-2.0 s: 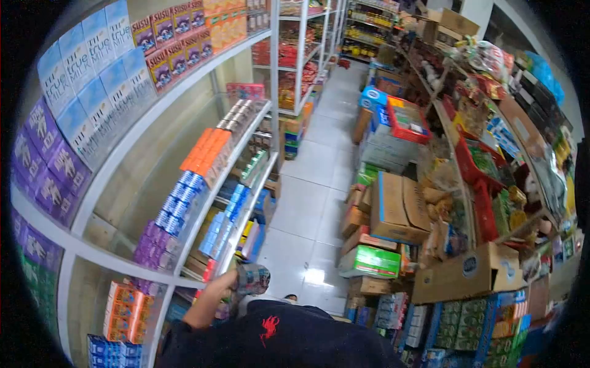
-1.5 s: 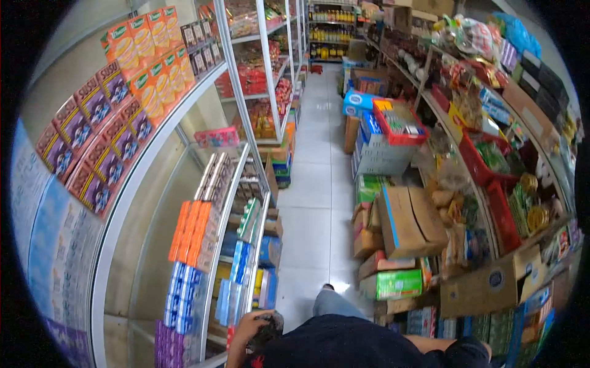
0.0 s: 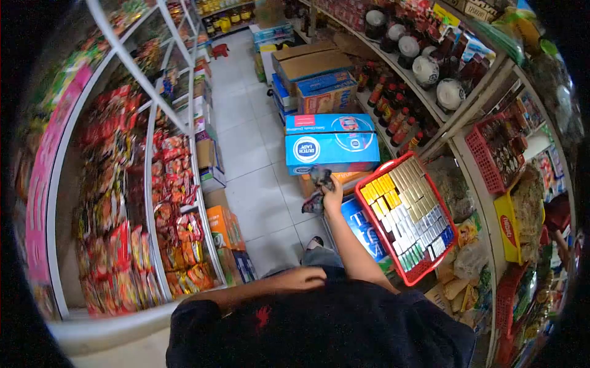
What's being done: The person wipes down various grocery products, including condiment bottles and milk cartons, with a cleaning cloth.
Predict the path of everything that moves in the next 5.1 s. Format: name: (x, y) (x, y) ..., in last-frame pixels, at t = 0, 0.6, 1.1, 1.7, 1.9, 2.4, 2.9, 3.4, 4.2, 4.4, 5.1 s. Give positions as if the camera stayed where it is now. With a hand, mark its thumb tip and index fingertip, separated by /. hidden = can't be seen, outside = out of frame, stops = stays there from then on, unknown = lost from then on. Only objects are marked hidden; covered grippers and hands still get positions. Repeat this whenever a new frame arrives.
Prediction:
gray patterned cleaning cloth: (318, 187) (344, 132) (316, 136) (378, 139) (327, 135) (350, 112) (307, 121) (290, 113) (314, 84) (310, 95) (289, 115)
red-capped sauce bottle with orange label: (411, 144) (411, 144) (411, 144) (411, 144) (411, 144) (411, 144) (411, 144) (411, 141) (323, 97) (307, 89) (288, 108)
left hand: (322, 283)/(325, 277) (316, 80)/(320, 88) (306, 128)/(311, 119) (306, 131)/(310, 121) (306, 131)/(309, 122) (306, 131)/(311, 121) (305, 129)/(308, 117) (298, 112)/(295, 116) (314, 78)/(319, 80) (309, 92)/(319, 97) (300, 117)/(323, 120)
right hand: (322, 188)/(327, 175) (349, 130)/(353, 134) (312, 135)/(317, 136) (371, 141)/(379, 140) (324, 137)/(332, 135) (346, 117)/(351, 116) (385, 133)/(393, 139) (411, 135)/(414, 139) (329, 87)/(328, 93) (311, 78)/(312, 83) (285, 96)/(291, 102)

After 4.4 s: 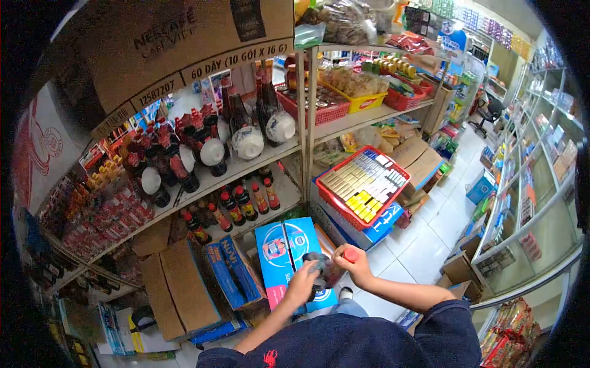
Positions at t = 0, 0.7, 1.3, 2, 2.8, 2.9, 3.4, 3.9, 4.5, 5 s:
gray patterned cleaning cloth: (316, 271) (375, 275) (443, 248) (419, 257) (402, 247) (415, 242) (428, 253) (417, 269) (412, 282) (420, 277)
red-capped sauce bottle with orange label: (338, 265) (405, 257) (460, 241) (468, 247) (455, 246) (449, 248) (456, 244) (441, 247) (403, 247) (420, 236)
left hand: (316, 272)/(315, 263) (382, 259)/(375, 240) (446, 258)/(449, 232) (424, 239)/(420, 231) (400, 229)/(396, 227) (417, 239)/(415, 233) (432, 268)/(432, 240) (427, 276)/(427, 254) (413, 270)/(415, 246) (416, 259)/(411, 240)
right hand: (333, 259)/(335, 259) (413, 253)/(405, 253) (462, 237)/(460, 236) (483, 258)/(480, 252) (475, 231)/(472, 232) (472, 231)/(469, 232) (477, 232)/(473, 232) (472, 227)/(462, 227) (566, 250)/(550, 265) (472, 249)/(468, 238)

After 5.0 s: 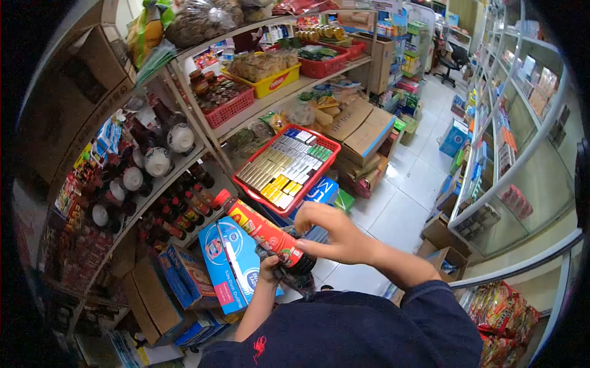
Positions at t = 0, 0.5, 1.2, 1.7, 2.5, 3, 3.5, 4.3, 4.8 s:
gray patterned cleaning cloth: (295, 278) (319, 254) (308, 209) (295, 222) (293, 239) (277, 231) (273, 247) (301, 262) (338, 266)
red-capped sauce bottle with orange label: (265, 234) (304, 210) (340, 217) (319, 226) (299, 226) (297, 227) (263, 218) (301, 222) (363, 236)
left hand: (277, 259)/(285, 233) (304, 225)/(312, 210) (309, 189)/(303, 177) (291, 209)/(289, 192) (276, 217)/(285, 210) (253, 215)/(275, 200) (255, 232)/(272, 224) (309, 237)/(311, 219) (352, 243)/(357, 224)
right hand: (314, 257)/(313, 239) (326, 246)/(330, 222) (357, 250)/(360, 223) (351, 232)/(332, 240) (319, 251)/(330, 235) (316, 256)/(321, 245) (291, 249)/(296, 240) (334, 239)/(334, 224) (374, 200)/(367, 204)

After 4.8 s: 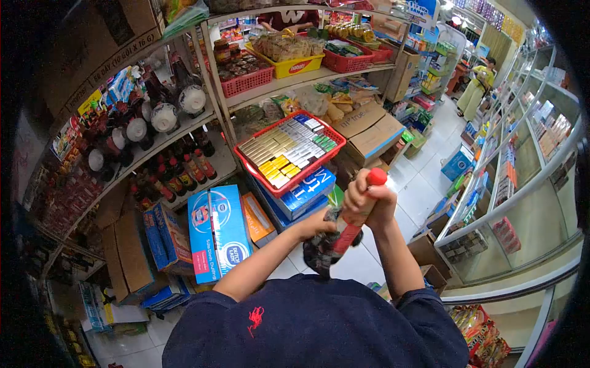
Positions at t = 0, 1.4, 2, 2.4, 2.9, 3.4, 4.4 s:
gray patterned cleaning cloth: (322, 250) (284, 232) (204, 267) (178, 248) (186, 238) (191, 246) (379, 214)
red-capped sauce bottle with orange label: (355, 219) (321, 237) (228, 181) (211, 156) (217, 158) stops
red-capped sauce bottle with orange label: (205, 165) (205, 165) (205, 165) (205, 165) (205, 165) (201, 162) (359, 180)
left hand: (341, 229)/(349, 212) (292, 214)/(278, 207) (196, 262)/(189, 262) (178, 251)/(172, 253) (184, 243)/(177, 243) (183, 241)/(183, 241) (373, 198)/(370, 194)
right hand: (373, 185)/(365, 188) (315, 245)/(315, 231) (222, 175)/(225, 165) (207, 151)/(210, 145) (214, 155)/(214, 146) (199, 166)/(193, 161) (387, 206)/(389, 188)

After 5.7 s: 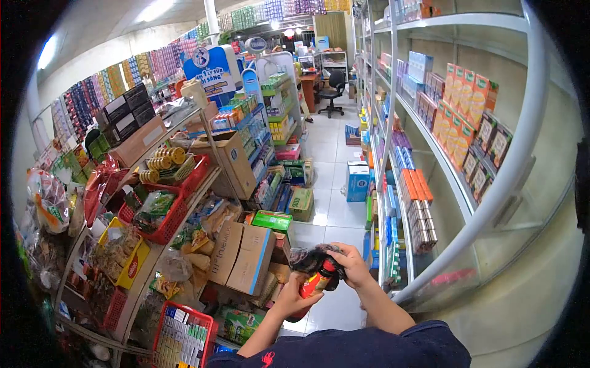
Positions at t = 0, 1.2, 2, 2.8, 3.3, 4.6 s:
gray patterned cleaning cloth: (318, 261) (294, 258) (299, 318) outside outside outside
red-capped sauce bottle with orange label: (312, 287) (289, 286) (301, 329) outside outside outside
left hand: (322, 295)/(306, 274) (302, 288)/(289, 269) (304, 335)/(297, 324) outside outside outside
right hand: (328, 254)/(319, 250) (301, 247)/(298, 246) (301, 320)/(302, 310) outside outside outside

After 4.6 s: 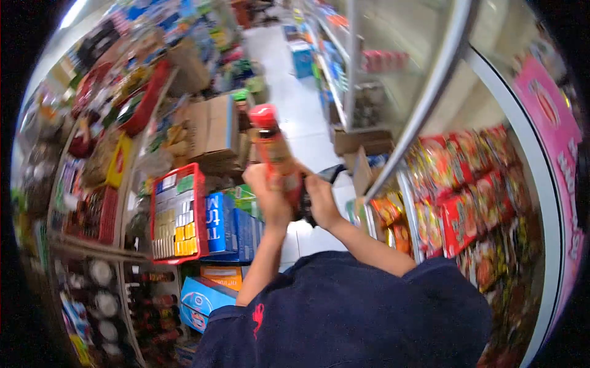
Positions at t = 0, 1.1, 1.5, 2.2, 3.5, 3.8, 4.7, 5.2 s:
gray patterned cleaning cloth: (315, 191) (299, 210) (307, 218) (313, 224) (296, 221) (298, 230) (264, 256) (259, 230)
red-capped sauce bottle with orange label: (278, 164) (277, 196) (260, 215) (278, 220) (244, 201) (276, 216) (230, 230) (188, 225)
left hand: (280, 175)/(278, 167) (297, 190)/(282, 185) (255, 205)/(252, 196) (291, 205)/(271, 200) (216, 193)/(210, 184) (284, 205)/(270, 182) (251, 239)/(212, 216) (217, 238)/(181, 224)
right hand: (309, 177)/(297, 164) (297, 181)/(278, 185) (292, 189)/(280, 202) (300, 181)/(296, 189) (298, 198)/(282, 191) (289, 197)/(271, 198) (237, 214)/(230, 219) (232, 192)/(231, 199)

